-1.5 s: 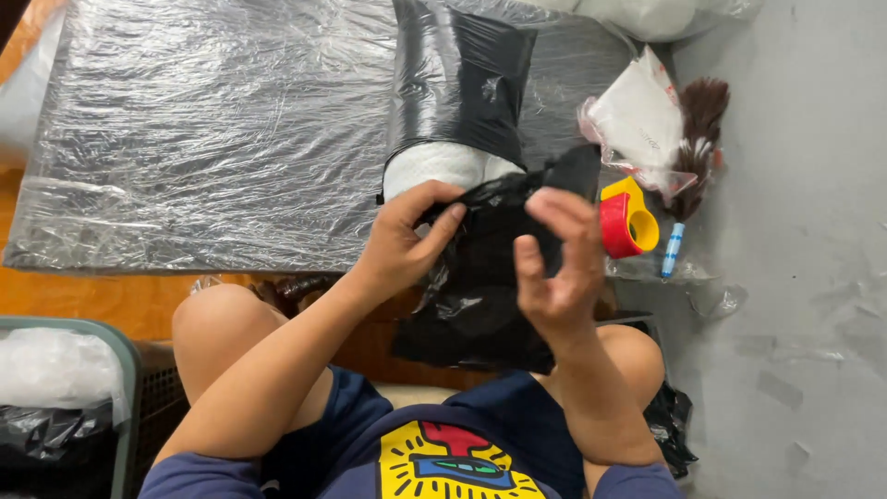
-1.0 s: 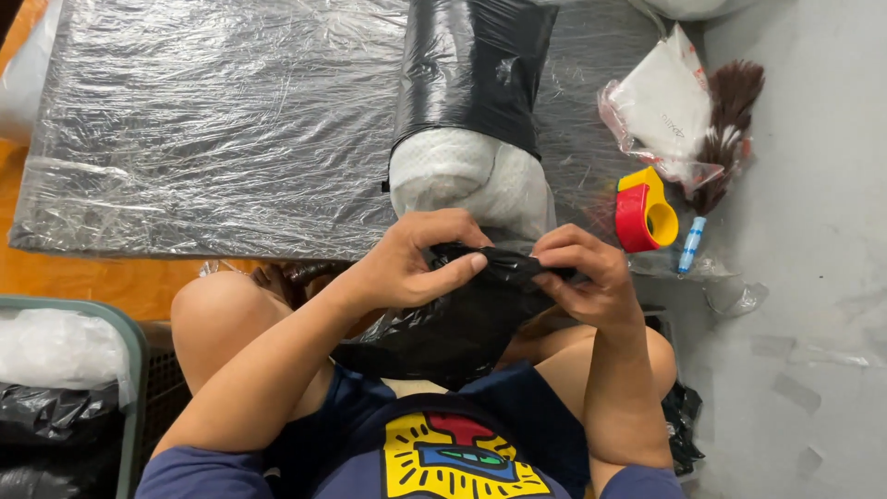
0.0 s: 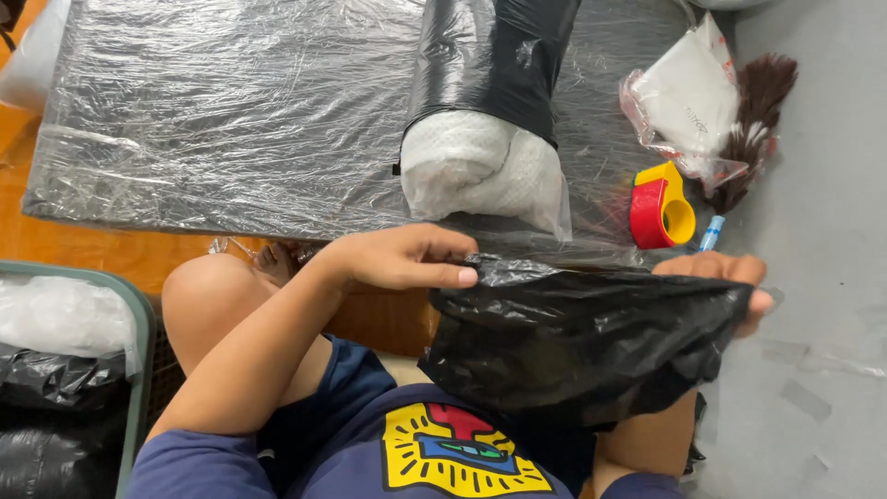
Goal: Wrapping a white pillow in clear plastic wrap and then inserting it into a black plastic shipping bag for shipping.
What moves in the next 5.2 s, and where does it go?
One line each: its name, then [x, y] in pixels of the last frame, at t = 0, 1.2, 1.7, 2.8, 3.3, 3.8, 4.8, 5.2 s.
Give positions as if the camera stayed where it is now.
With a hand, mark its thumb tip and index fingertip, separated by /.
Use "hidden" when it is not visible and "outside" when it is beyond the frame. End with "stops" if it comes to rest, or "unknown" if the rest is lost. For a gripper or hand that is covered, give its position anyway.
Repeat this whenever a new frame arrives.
black plastic shipping bag: [582, 340] [463, 239] [452, 258] [452, 246] [488, 228] [475, 232] [432, 244] [435, 236]
rolled white pillow in a black plastic bag: [489, 94] [489, 94] [489, 94] [455, 71] [480, 57] [488, 62] [437, 46] [437, 46]
left hand: [471, 272]/[458, 280] [388, 118]/[382, 125] [359, 139]/[366, 142] [371, 143]/[379, 174] [402, 120]/[409, 139] [389, 104]/[391, 128] [439, 104]/[431, 121] [442, 102]/[433, 118]
right hand: [754, 298]/[720, 309] [559, 136]/[557, 142] [535, 137]/[531, 155] [551, 166]/[539, 178] [576, 220]/[565, 227] [569, 156]/[559, 160] [511, 167]/[531, 167] [522, 164]/[530, 166]

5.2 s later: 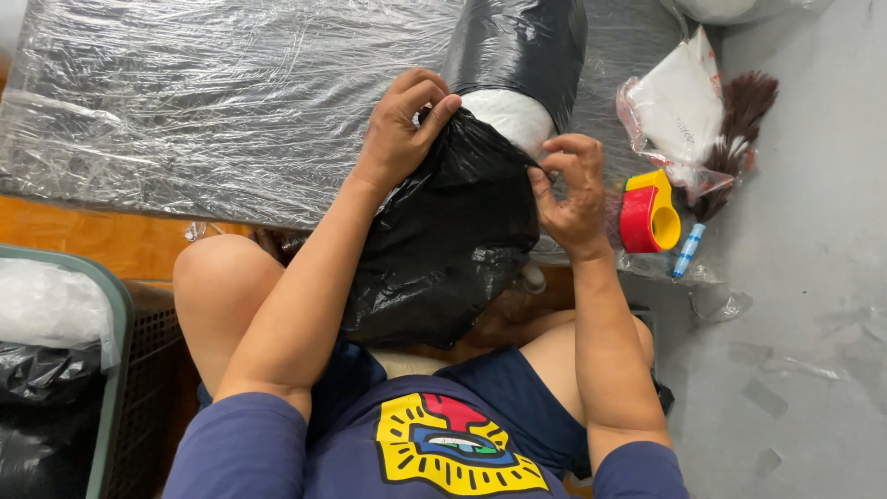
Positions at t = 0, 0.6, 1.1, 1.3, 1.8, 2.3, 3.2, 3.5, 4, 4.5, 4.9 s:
black plastic shipping bag: [441, 236] [493, 229] [467, 237] [469, 239] [474, 243] [570, 169] [561, 12] outside outside [555, 1] outside
rolled white pillow in a black plastic bag: [517, 72] [517, 72] [517, 72] [517, 72] [501, 48] [516, 81] [592, 244] [523, 203] [482, 158] [469, 147] [449, 140]
left hand: [457, 100]/[444, 115] [444, 78]/[428, 110] [409, 84]/[399, 116] [403, 84]/[394, 116] [401, 101]/[399, 125] [407, 27]/[396, 91] [428, 20]/[412, 7] [433, 55]/outside [446, 35]/outside [455, 23]/[433, 11] [442, 17]/[442, 13]
right hand: [532, 168]/[540, 171] [545, 82]/[560, 91] [568, 132]/[568, 133] [564, 124]/[564, 133] [561, 121]/[552, 126] [622, 105]/[634, 80] [579, 101]/[599, 97] [569, 71]/[579, 79] [569, 65]/[574, 64] [532, 89]/[548, 76] [516, 76]/[533, 89]

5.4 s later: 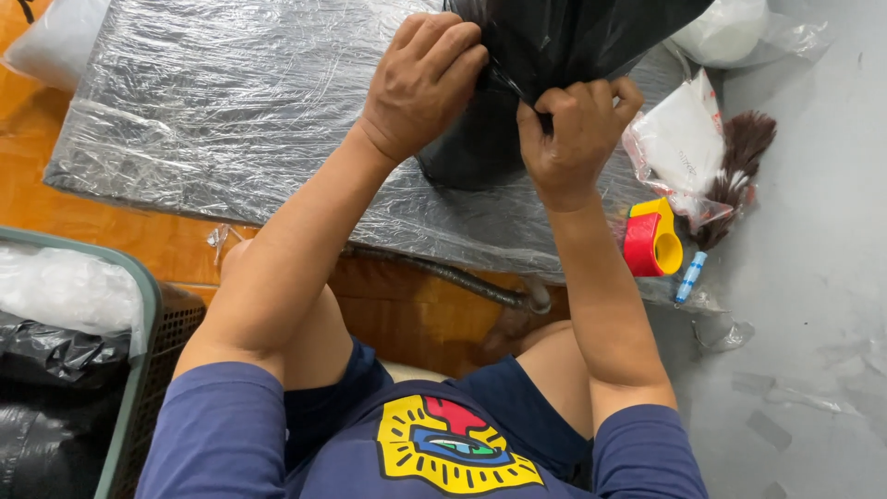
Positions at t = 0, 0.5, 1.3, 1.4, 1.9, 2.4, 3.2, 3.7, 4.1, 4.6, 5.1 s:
black plastic shipping bag: [568, 39] [560, 40] [543, 44] [539, 42] [541, 53] [539, 58] [537, 69] [539, 74] [552, 78] [563, 77] [565, 76]
rolled white pillow in a black plastic bag: [480, 136] [509, 156] stops
left hand: [475, 51]/[481, 56] [473, 62]/[458, 73] [461, 73]/[451, 79] [459, 71]/[451, 75] [451, 63]/[459, 79] [455, 78]/[458, 96] [451, 95]/[460, 110] [464, 102]/[467, 117] [481, 111]/[481, 119] [479, 121]/[477, 130] [445, 24]/[430, 60]
right hand: [530, 93]/[543, 107] [521, 94]/[533, 105] [507, 101]/[512, 104] [511, 109]/[507, 108] [614, 96]/[603, 105] [592, 106]/[582, 113] [566, 119]/[563, 126] [585, 129]/[575, 126] [607, 120]/[594, 126] [604, 134]/[590, 122] [606, 136]/[588, 133]

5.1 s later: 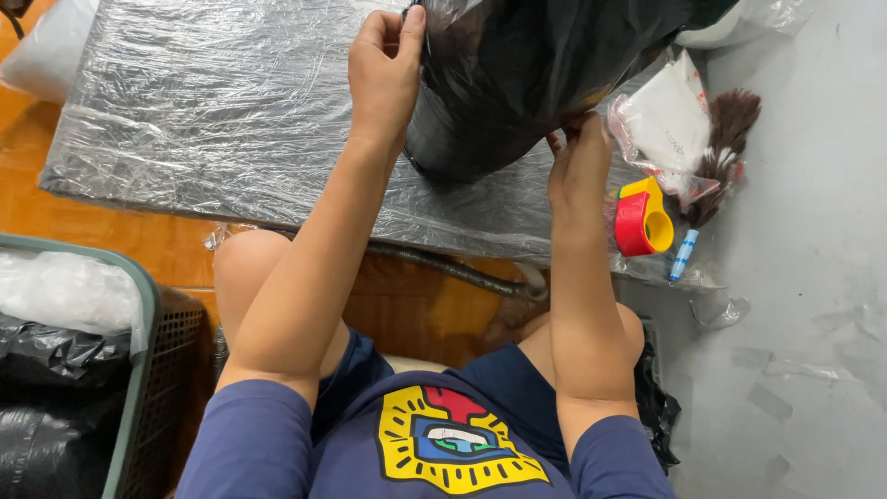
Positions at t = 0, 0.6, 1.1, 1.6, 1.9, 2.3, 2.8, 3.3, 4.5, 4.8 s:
black plastic shipping bag: [541, 55] [531, 55] [523, 46] [514, 60] [513, 55] [502, 60] [588, 94] [490, 243] [476, 220] [453, 217]
rolled white pillow in a black plastic bag: [471, 141] [471, 141] [487, 124] [485, 129] [494, 131] [489, 122] [512, 97] [535, 72] [530, 41] [526, 45]
left hand: [419, 9]/[407, 46] [403, 28]/[379, 22] [490, 94]/outside [469, 134]/[407, 37] [460, 150]/[403, 39] [470, 147]/[394, 31] [469, 183]/[417, 70] [445, 168]/[487, 141] [441, 73]/[429, 76] [419, 72]/[406, 86]
right hand: [586, 114]/[568, 112] [615, 68]/[625, 45] [604, 67]/[585, 42] [552, 103]/[544, 81] [599, 79]/[585, 97] [571, 82]/[553, 57] [602, 123]/[581, 116] [559, 169]/[561, 161] [542, 105]/[546, 115] [542, 130]/[550, 127]

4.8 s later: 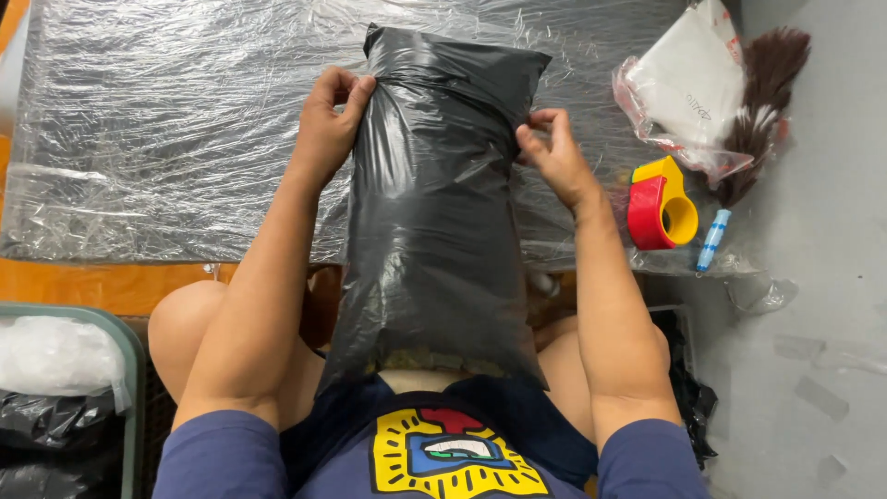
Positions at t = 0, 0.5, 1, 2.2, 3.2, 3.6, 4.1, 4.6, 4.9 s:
black plastic shipping bag: [432, 236] [453, 278] [425, 289] [426, 293] [403, 288] [394, 273] [379, 287] [387, 290] [382, 280]
rolled white pillow in a black plastic bag: [457, 58] [495, 54] [427, 60] [433, 64] [417, 72] [400, 57] [419, 74] [426, 84] [429, 85]
left hand: [370, 81]/[358, 99] [383, 124]/[385, 121] [379, 135]/[370, 126] [394, 114]/[395, 120] [364, 88]/[355, 86] [346, 85]/[337, 83] [416, 128]/[407, 97] [409, 137]/[399, 138] [410, 126]/[396, 128]
right hand: [525, 125]/[536, 118] [494, 118]/[534, 97] [474, 153]/[478, 149] [472, 154]/[474, 155] [474, 142]/[481, 144] [464, 107]/[478, 115] [449, 122]/[458, 121] [495, 173]/[497, 168] [493, 160]/[497, 160]

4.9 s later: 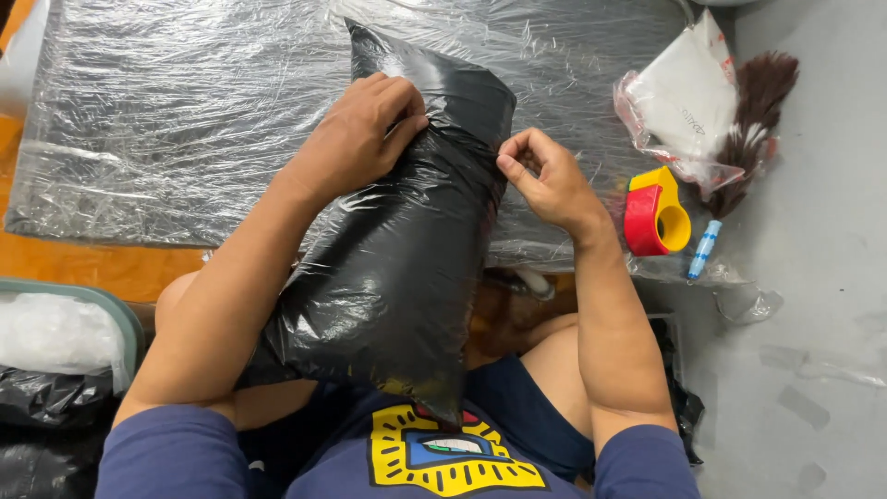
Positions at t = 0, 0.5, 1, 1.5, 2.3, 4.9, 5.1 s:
black plastic shipping bag: [388, 270] [378, 276] [374, 277] [368, 287] [400, 296] [358, 149] [358, 149]
rolled white pillow in a black plastic bag: [443, 83] [435, 84] [431, 82] [444, 94] [419, 99] [508, 63] [508, 63]
brown feather duster with blue handle: [748, 139] [748, 139] [748, 139] [748, 139] [748, 139] [750, 127] [792, 112]
left hand: [424, 121]/[411, 122] [428, 140]/[420, 136] [432, 133]/[422, 128] [435, 146]/[424, 138] [434, 164]/[416, 157] unknown
right hand: [501, 159]/[504, 159] [488, 160]/[475, 155] [460, 169]/[468, 167] [462, 167]/[468, 175] [487, 195]/[487, 173] [730, 218]/[729, 225] [783, 192]/[783, 200]

